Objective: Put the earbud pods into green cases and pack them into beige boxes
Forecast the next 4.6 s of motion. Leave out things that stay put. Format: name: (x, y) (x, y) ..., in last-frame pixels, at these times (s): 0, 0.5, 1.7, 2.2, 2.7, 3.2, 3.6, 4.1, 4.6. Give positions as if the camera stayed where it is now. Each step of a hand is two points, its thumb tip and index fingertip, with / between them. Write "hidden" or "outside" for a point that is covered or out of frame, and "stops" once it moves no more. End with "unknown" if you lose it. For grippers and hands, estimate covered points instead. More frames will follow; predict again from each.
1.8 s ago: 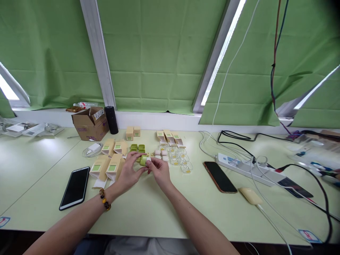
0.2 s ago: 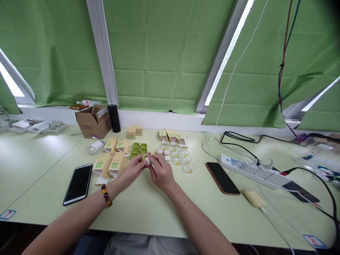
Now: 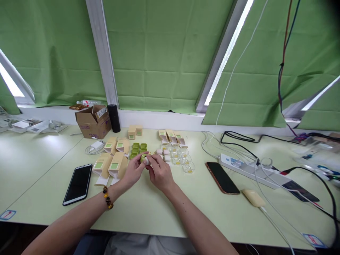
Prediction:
green case with gold ring: (144, 159) (144, 158) (145, 160) (146, 160) (148, 159) (151, 154) (151, 157) (150, 161) (146, 160)
white earbud pod: (146, 161) (146, 161) (146, 161) (146, 161) (149, 159) (155, 153) (153, 155) (152, 158) (150, 161)
left hand: (149, 159)/(151, 153) (149, 160)/(150, 154) (149, 161)/(152, 156) (148, 160)/(151, 158) (147, 161)/(149, 152) (145, 160)/(147, 154) (146, 163)/(148, 154) (150, 166)/(150, 153) (151, 164)/(149, 154)
right hand: (149, 163)/(146, 155) (149, 164)/(146, 154) (149, 164)/(146, 153) (148, 164)/(146, 154) (149, 163)/(151, 152) (153, 156)/(158, 149) (157, 154)/(153, 155) (156, 153)/(151, 161) (159, 152)/(153, 152)

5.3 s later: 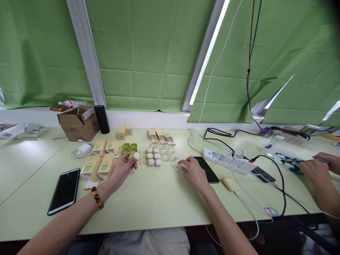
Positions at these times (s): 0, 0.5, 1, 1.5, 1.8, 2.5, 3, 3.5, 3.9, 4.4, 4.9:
white earbud pod: (137, 156) (135, 155) (129, 153) (130, 154) (131, 154) (131, 154) (132, 154) (135, 156) (137, 158) (140, 160) (142, 157)
clear cover with yellow sticker: (178, 165) (153, 159) (141, 155) (142, 158) (140, 158) (149, 156) (147, 156) (141, 160) (140, 161) (140, 160) (142, 157)
left hand: (135, 156)/(135, 155) (131, 154)/(133, 156) (126, 152)/(128, 154) (126, 152)/(128, 154) (127, 153)/(130, 155) (128, 153)/(131, 153) (129, 154)/(132, 152) (134, 157)/(132, 149) (137, 161)/(134, 151) stops
right hand: (184, 167)/(179, 164) (154, 157)/(157, 160) (146, 153)/(144, 156) (145, 157)/(142, 156) (144, 158)/(142, 158) (154, 156)/(153, 150) (152, 153)/(146, 150) (136, 166)/(141, 155) (136, 167)/(141, 155) (135, 166)/(141, 156) (136, 163)/(145, 154)

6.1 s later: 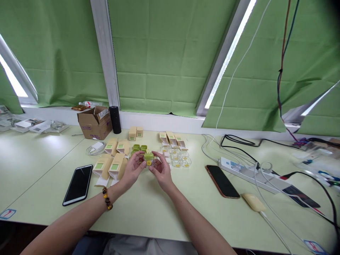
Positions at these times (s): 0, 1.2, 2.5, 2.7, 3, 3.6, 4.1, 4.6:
green case with gold ring: (149, 157) (149, 158) (150, 156) (153, 155) (153, 156) (148, 158) (144, 159) (151, 170)
clear cover with yellow sticker: (149, 162) (149, 162) (150, 161) (155, 160) (154, 161) (150, 162) (146, 162) (150, 176)
left hand: (147, 161)/(145, 153) (147, 161)/(145, 155) (150, 167)/(146, 156) (147, 167)/(147, 159) (142, 163)/(143, 158) (145, 163)/(141, 154) (145, 163)/(142, 154) (149, 176)/(151, 168)
right hand: (149, 166)/(153, 152) (149, 165)/(152, 155) (157, 159)/(155, 153) (160, 157)/(156, 155) (158, 159)/(154, 157) (149, 166)/(155, 153) (154, 163)/(155, 154) (165, 146)/(162, 146)

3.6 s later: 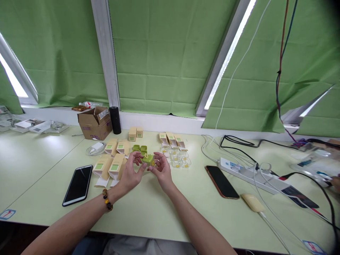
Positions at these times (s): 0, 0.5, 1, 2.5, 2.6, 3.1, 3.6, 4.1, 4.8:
green case with gold ring: (148, 158) (144, 159) (150, 170) hidden hidden (150, 178) stops
clear cover with yellow sticker: (150, 162) (146, 162) (150, 177) hidden hidden (151, 183) stops
beige box with green label: (163, 138) (163, 138) (163, 137) (138, 145) (138, 146) (144, 151) (148, 152) (148, 165) (144, 153)
left hand: (145, 163)/(141, 154) (145, 163)/(142, 155) (149, 177)/(151, 168) (136, 153)/(136, 149) (136, 152)/(135, 149) (141, 156)/(135, 152) (144, 161)/(138, 150) (139, 170)/(143, 172) (142, 163)/(133, 147)
right hand: (148, 166)/(155, 154) (154, 163)/(155, 155) (165, 147)/(161, 147) (147, 171)/(139, 158) (146, 172)/(138, 160) (158, 160)/(157, 153) (153, 162)/(156, 149) (160, 167)/(160, 160) (160, 170)/(159, 163)

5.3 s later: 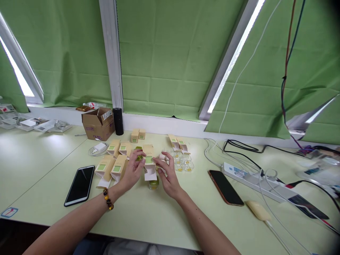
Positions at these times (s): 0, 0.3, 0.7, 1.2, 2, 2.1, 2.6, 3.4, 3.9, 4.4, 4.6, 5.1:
beige box with green label: (149, 158) (152, 157) (152, 158) (152, 161) (154, 160) (154, 161) (152, 159) (152, 160) (152, 159) (152, 156) (149, 157) (142, 159)
left hand: (145, 159)/(146, 157) (146, 163)/(149, 154) (150, 166)/(149, 155) (150, 166)/(150, 156) (154, 176)/(151, 153) (152, 172)/(151, 154) (149, 166)/(147, 155) (150, 168)/(148, 157) (149, 167)/(148, 161) (149, 168)/(144, 154) (150, 166)/(142, 154) (140, 158)/(134, 147)
right hand: (160, 168)/(153, 159) (161, 166)/(155, 158) (158, 166)/(155, 158) (157, 167)/(155, 159) (159, 164)/(158, 157) (157, 165)/(157, 157) (156, 169)/(154, 159) (154, 171)/(155, 159) (156, 169)/(154, 161) (156, 169)/(151, 165) (154, 174)/(146, 169) (155, 174)/(153, 168)

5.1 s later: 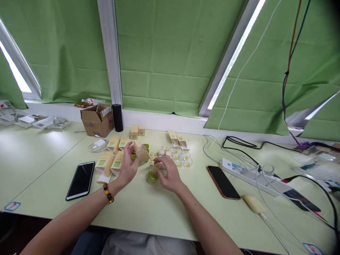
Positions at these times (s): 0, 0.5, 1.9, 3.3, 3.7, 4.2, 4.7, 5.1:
green case with gold ring: (153, 175) (156, 170) (171, 154) (159, 160) (154, 164) (151, 168) stops
clear cover with yellow sticker: (153, 181) (156, 176) (171, 156) (156, 165) hidden hidden hidden hidden
beige box with green label: (141, 155) (141, 160) (149, 169) (151, 172) stops
left hand: (140, 154)/(133, 143) (138, 160)/(139, 147) (148, 165)/(152, 164) (145, 168)/(154, 156) (146, 167)/(153, 155) stops
right hand: (155, 170)/(152, 163) (155, 176)/(154, 167) (177, 152)/(173, 150) (156, 166)/(159, 156) (153, 169)/(153, 161) (153, 168)/(149, 168) (151, 167)/(150, 167) (152, 165)/(150, 164)

